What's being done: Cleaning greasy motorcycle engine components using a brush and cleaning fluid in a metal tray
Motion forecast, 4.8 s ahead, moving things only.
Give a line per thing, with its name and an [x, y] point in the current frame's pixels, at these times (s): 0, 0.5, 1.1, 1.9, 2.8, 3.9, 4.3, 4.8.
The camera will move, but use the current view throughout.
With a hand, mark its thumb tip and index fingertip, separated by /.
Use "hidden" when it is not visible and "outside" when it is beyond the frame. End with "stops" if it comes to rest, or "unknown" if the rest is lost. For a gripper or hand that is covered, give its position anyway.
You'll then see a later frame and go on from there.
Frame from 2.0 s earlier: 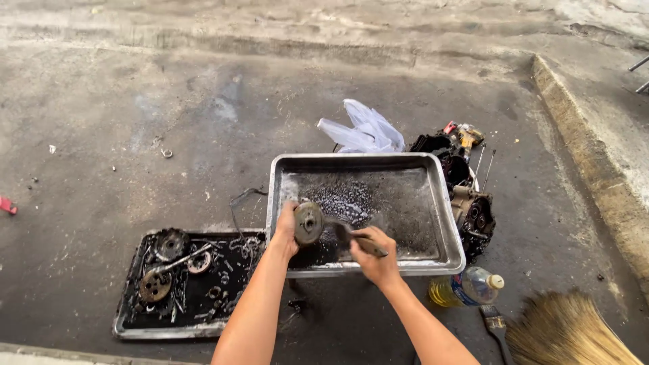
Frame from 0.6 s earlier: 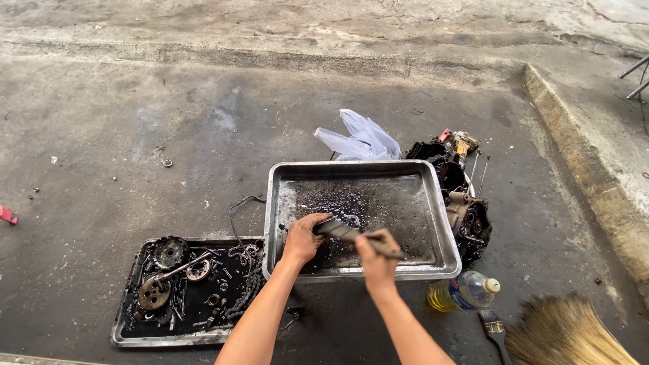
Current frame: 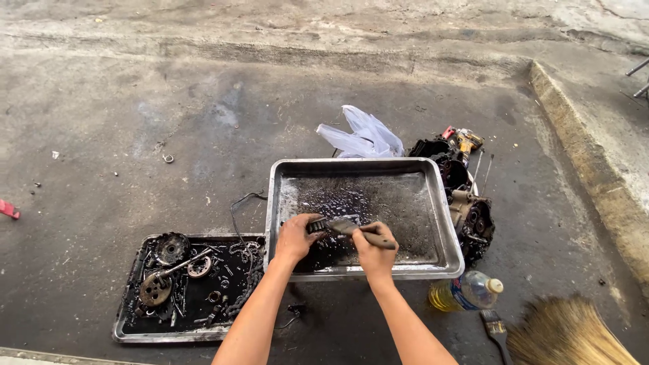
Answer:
round metal clutch hub: [316, 227] [307, 214] [319, 235] [321, 237] [318, 230] [317, 235] [322, 230] [320, 236]
greasy wooden-handled paintbrush: [361, 234] [333, 255] [361, 236] [356, 244] [335, 263] [356, 243] [324, 271] [354, 245]
left hand: [317, 234]/[317, 216] [308, 223]/[301, 208] [316, 242]/[322, 225] [317, 244]/[324, 225] [319, 240]/[317, 220] [311, 241]/[319, 226] [321, 241]/[318, 222] [317, 241]/[322, 224]
right hand: [349, 233]/[353, 235] [331, 255]/[334, 247] [348, 238]/[353, 238] [342, 244]/[348, 243] [329, 263]/[334, 259] [346, 240]/[353, 241] [316, 273]/[319, 267] [346, 237]/[354, 240]

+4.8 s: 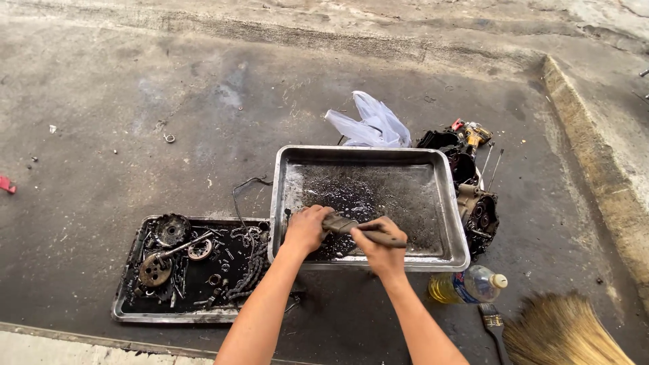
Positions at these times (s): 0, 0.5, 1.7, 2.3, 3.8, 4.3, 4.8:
greasy wooden-handled paintbrush: [364, 233] [360, 237] [338, 246] [358, 239] [375, 233] stops
right hand: [356, 225]/[364, 228] [352, 230]/[360, 233] [329, 254]/[333, 248] [350, 233]/[356, 233] [364, 235]/[369, 232] [364, 233]/[370, 234] [359, 232]/[365, 234]

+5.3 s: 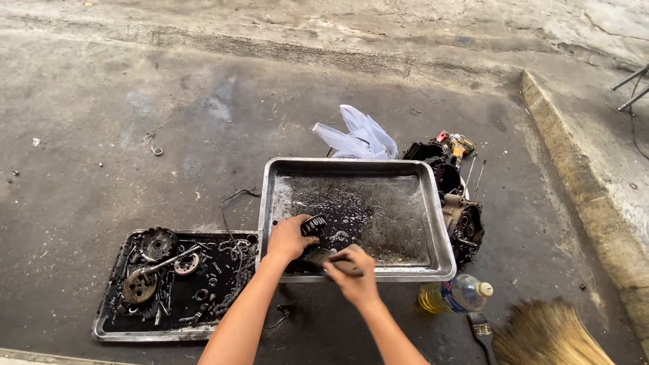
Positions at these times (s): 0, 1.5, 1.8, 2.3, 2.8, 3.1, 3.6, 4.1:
round metal clutch hub: [312, 226] [320, 231] [325, 231] [324, 229] [323, 218] [294, 217] [285, 216] [304, 224]
greasy wooden-handled paintbrush: [334, 263] [354, 239] [363, 231] [372, 229] [397, 247] [330, 254] [336, 249] [330, 240]
left hand: [312, 242]/[307, 219] [312, 237]/[324, 221] [314, 236]/[326, 221] [316, 237]/[326, 220] [318, 218]/[314, 207] [294, 201]/[292, 199] [277, 196]/[284, 196] [298, 200]/[304, 205]
right hand: [327, 266]/[332, 261] [342, 235]/[349, 235] [348, 230]/[354, 233] [361, 230]/[368, 231] [398, 251]/[398, 244] [325, 255]/[330, 247] [331, 250]/[335, 245] [323, 244]/[328, 245]

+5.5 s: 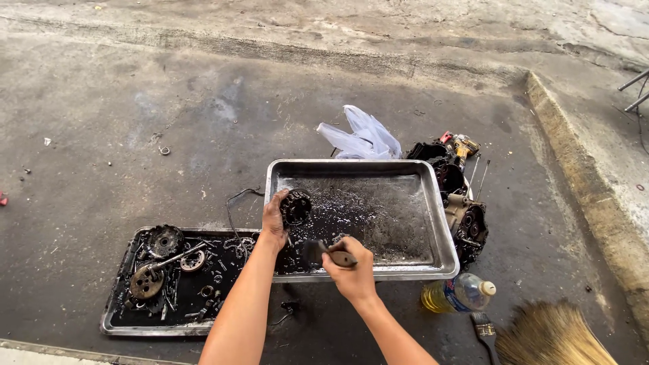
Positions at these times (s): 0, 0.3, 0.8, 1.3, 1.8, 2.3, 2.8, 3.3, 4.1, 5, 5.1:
round metal clutch hub: [295, 207] [297, 211] [311, 215] [308, 212] [294, 206] [304, 211] [309, 222] [307, 227] [307, 224] [312, 223] [317, 226]
greasy wooden-handled paintbrush: [331, 254] [329, 254] [323, 244] [322, 245] [334, 258] [345, 245] [334, 237] [328, 244] [331, 250] [360, 240] [340, 242]
left hand: [283, 193]/[289, 189] [288, 194]/[294, 196] [305, 197]/[307, 204] [298, 193]/[300, 197] [284, 190]/[288, 192] [290, 197]/[304, 193] [306, 200]/[318, 211] [302, 199]/[304, 214] [305, 202]/[309, 213] [304, 203]/[319, 199] [310, 204]/[326, 201]
right hand: [324, 258]/[329, 254] [327, 259]/[330, 256] [317, 250]/[322, 250] [320, 251]/[324, 251] [326, 261]/[329, 258] [337, 247]/[339, 243] [334, 245]/[335, 242] [329, 247]/[330, 247] [331, 256]/[333, 253] [346, 246]/[344, 241] [341, 246]/[336, 245]

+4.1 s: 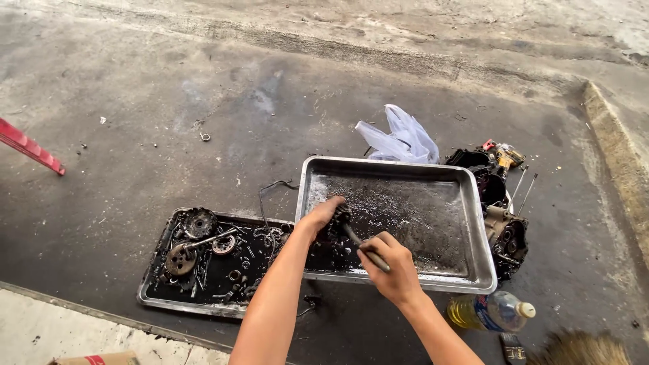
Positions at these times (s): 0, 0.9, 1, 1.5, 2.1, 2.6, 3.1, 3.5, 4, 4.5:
greasy wooden-handled paintbrush: [363, 246] [395, 240] [374, 240] [372, 241] [370, 241] [371, 244] [357, 260] [365, 252] [368, 242] [365, 246]
left hand: [339, 196]/[341, 208] [338, 197]/[354, 194] [344, 198]/[360, 197] [350, 203]/[356, 208] [354, 206]/[350, 215] [358, 206]/[347, 214] [345, 195]/[346, 203] [340, 198]/[352, 196] [348, 196]/[344, 211] [357, 208]/[347, 219]
right hand: [363, 252]/[365, 250] [379, 244]/[378, 239] [374, 244]/[370, 242] [372, 247]/[369, 244] [369, 246]/[364, 245] [373, 252]/[368, 250] [350, 267]/[351, 257] [366, 259]/[363, 252] [375, 243]/[365, 242] [371, 244]/[366, 245]

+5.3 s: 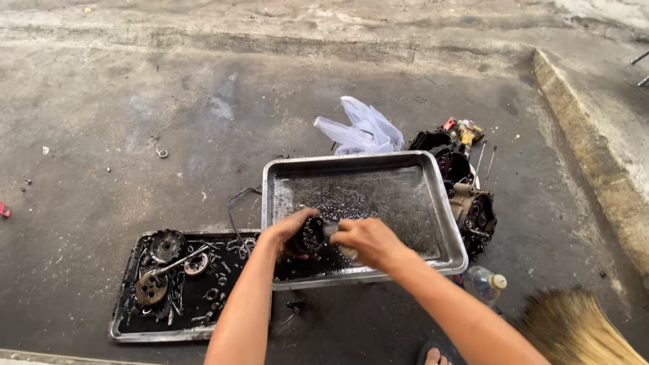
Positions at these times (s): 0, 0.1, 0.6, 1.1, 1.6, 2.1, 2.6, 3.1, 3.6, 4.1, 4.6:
round metal clutch hub: [309, 235] [310, 232] [298, 219] [303, 230] [319, 236] [325, 235] [326, 238] [323, 241] [297, 229] [302, 224] [307, 217]
greasy wooden-handled paintbrush: [339, 238] [333, 241] [325, 257] [364, 237] [360, 252] [360, 235] [358, 243] [355, 247] [333, 272] [343, 244] [331, 253]
left hand: [319, 210]/[312, 222] [318, 209]/[312, 222] [298, 196]/[306, 205] [290, 212]/[303, 203] [304, 210]/[320, 218] [318, 206]/[329, 220] [314, 201]/[325, 223] [311, 205]/[326, 228] [284, 206]/[302, 215] [278, 213]/[299, 199] [287, 212]/[303, 203]
right hand: [345, 244]/[335, 244] [346, 243]/[335, 244] [321, 265]/[318, 256] [361, 249]/[358, 241] [369, 259]/[354, 260] [366, 238]/[356, 242] [360, 245]/[352, 248] [361, 247]/[354, 253] [341, 280]/[330, 278] [335, 256]/[330, 248] [328, 261]/[321, 253]

